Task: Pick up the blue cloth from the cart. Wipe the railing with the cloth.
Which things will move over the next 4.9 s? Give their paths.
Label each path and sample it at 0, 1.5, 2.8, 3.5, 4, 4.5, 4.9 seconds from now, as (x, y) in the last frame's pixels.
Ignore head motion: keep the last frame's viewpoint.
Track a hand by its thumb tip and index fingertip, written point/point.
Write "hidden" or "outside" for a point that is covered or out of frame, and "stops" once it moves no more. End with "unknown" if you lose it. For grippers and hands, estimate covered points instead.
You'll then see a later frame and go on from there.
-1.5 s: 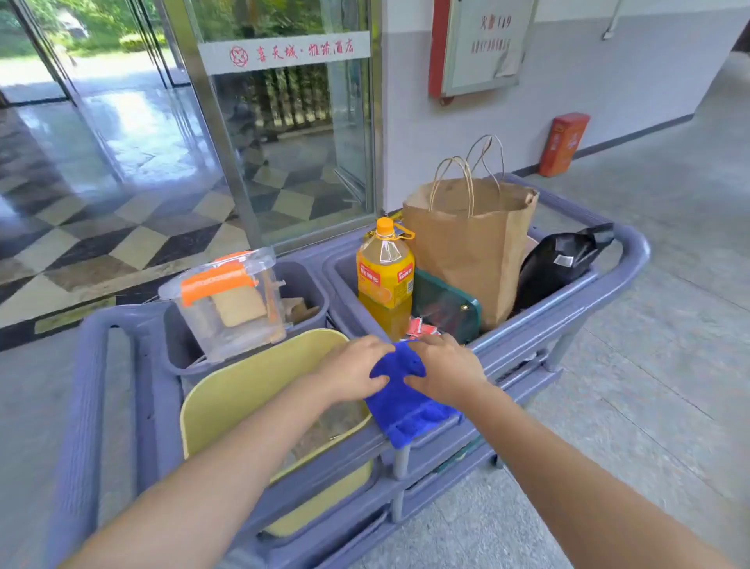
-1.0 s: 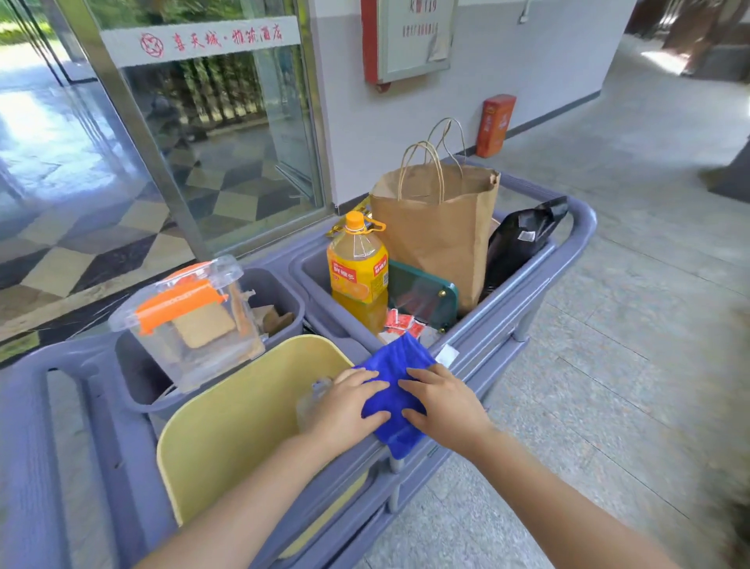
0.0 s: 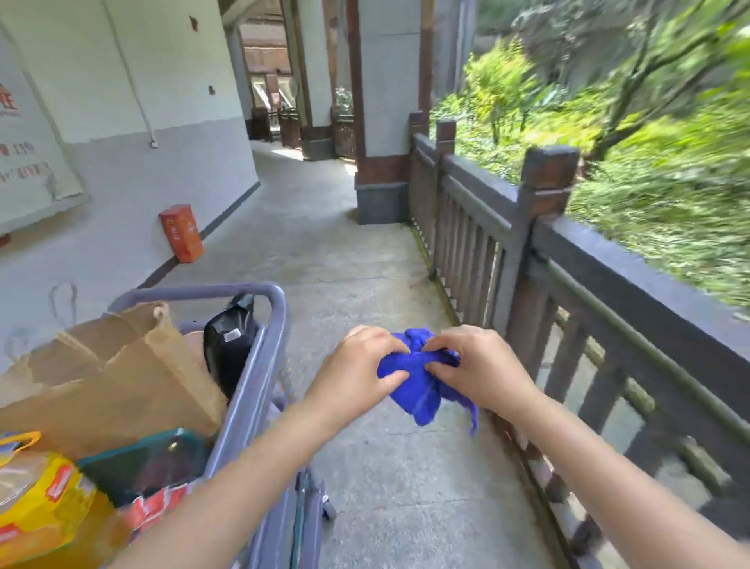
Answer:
blue cloth: (420, 374) outside outside outside outside (724, 324) (672, 296)
left hand: (402, 367)/(407, 348) outside outside outside outside (742, 333)/outside (675, 298)/(696, 294)

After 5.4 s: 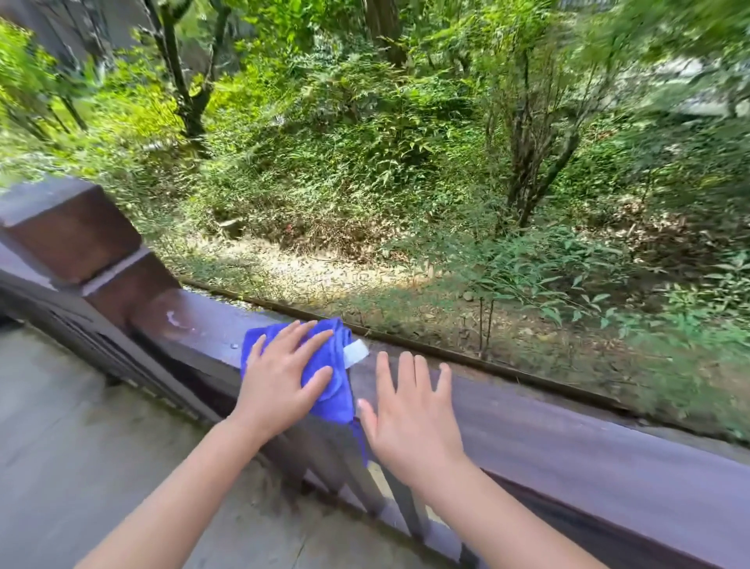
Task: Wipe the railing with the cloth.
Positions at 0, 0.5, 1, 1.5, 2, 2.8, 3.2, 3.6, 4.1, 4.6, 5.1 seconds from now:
blue cloth: (307, 367) (229, 337) (230, 329) (188, 321) (187, 334) (158, 378) (36, 396) outside outside (26, 268) (73, 275)
left hand: (326, 367)/(330, 331) (231, 340)/(255, 311) (224, 337)/(248, 307) (192, 321)/(191, 297) (180, 345)/(175, 306) (141, 386)/(154, 350) (18, 402)/(26, 368) outside outside (29, 259)/(51, 247) (59, 282)/(85, 257)
right hand: (367, 408)/(395, 365) (297, 367)/(337, 350) (279, 363)/(321, 346) (253, 353)/(294, 338) (183, 337)/(187, 303) (173, 374)/(161, 357) (43, 389)/(34, 368) outside outside (32, 262)/(24, 259) (72, 286)/(100, 272)

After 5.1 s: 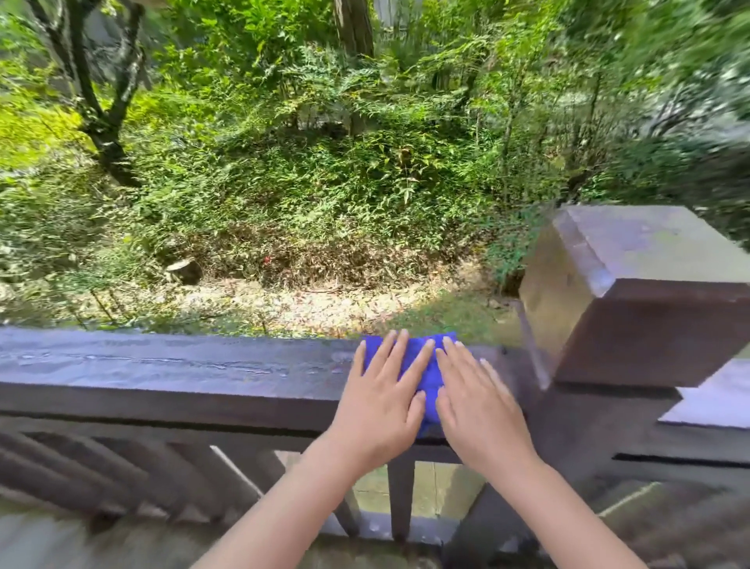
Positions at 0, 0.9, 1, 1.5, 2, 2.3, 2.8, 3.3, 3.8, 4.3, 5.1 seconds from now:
blue cloth: (412, 371) (373, 374) (392, 377) (363, 375) (201, 370) (79, 361) (52, 363) (1, 361) outside outside outside
left hand: (421, 389)/(425, 338) (379, 368)/(382, 335) (410, 365)/(406, 330) (376, 374)/(368, 337) (200, 367)/(210, 336) (68, 359)/(97, 326) (80, 375)/(102, 340) (30, 357)/(60, 333) outside outside outside
right hand: (443, 390)/(442, 356) (390, 370)/(397, 332) (420, 366)/(425, 330) (384, 369)/(404, 331) (215, 362)/(244, 328) (159, 357)/(194, 326) (106, 361)/(150, 334) (41, 359)/(90, 339) outside/(1, 321) outside outside

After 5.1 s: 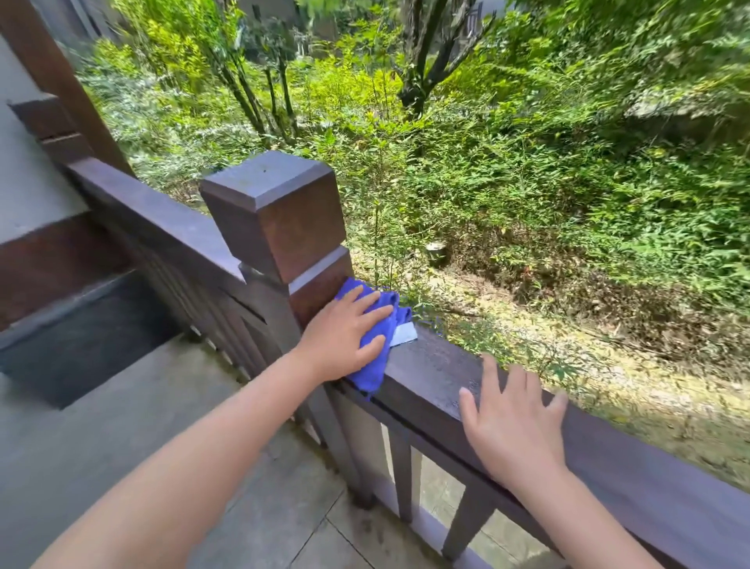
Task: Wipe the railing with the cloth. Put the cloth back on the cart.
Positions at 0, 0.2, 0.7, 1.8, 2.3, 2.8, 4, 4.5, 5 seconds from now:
blue cloth: (368, 332) (368, 334) (454, 393) (445, 465) (630, 520) hidden hidden hidden hidden
left hand: (383, 335)/(390, 305) (387, 329)/(381, 304) (439, 381)/(436, 318) (423, 447)/(432, 405) (603, 492)/(626, 443) unknown
right hand: (466, 384)/(490, 350) (466, 385)/(492, 352) (481, 372)/(486, 320) (446, 453)/(431, 414) (668, 509)/(637, 455) unknown

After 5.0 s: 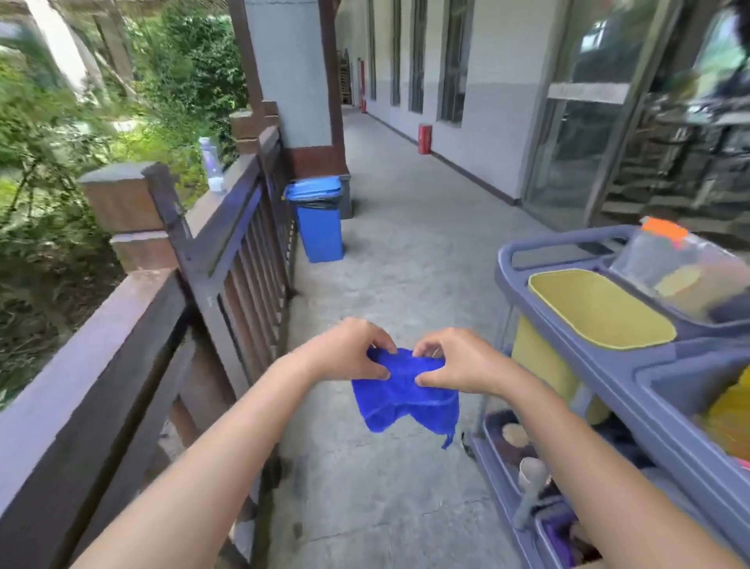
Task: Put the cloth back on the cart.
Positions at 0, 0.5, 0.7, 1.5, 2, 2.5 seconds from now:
blue cloth: (404, 391) (516, 304) (563, 301) (656, 314) (637, 361) (629, 358)
left hand: (386, 372)/(395, 352) (507, 285)/(520, 285) (557, 283)/(572, 283) (662, 297)/(678, 305) (649, 346)/(672, 359) (626, 342)/(658, 358)
right hand: (419, 377)/(413, 366) (528, 299)/(532, 293) (579, 295)/(583, 290) (673, 310)/(682, 313) (647, 363)/(676, 373) (637, 355)/(660, 370)

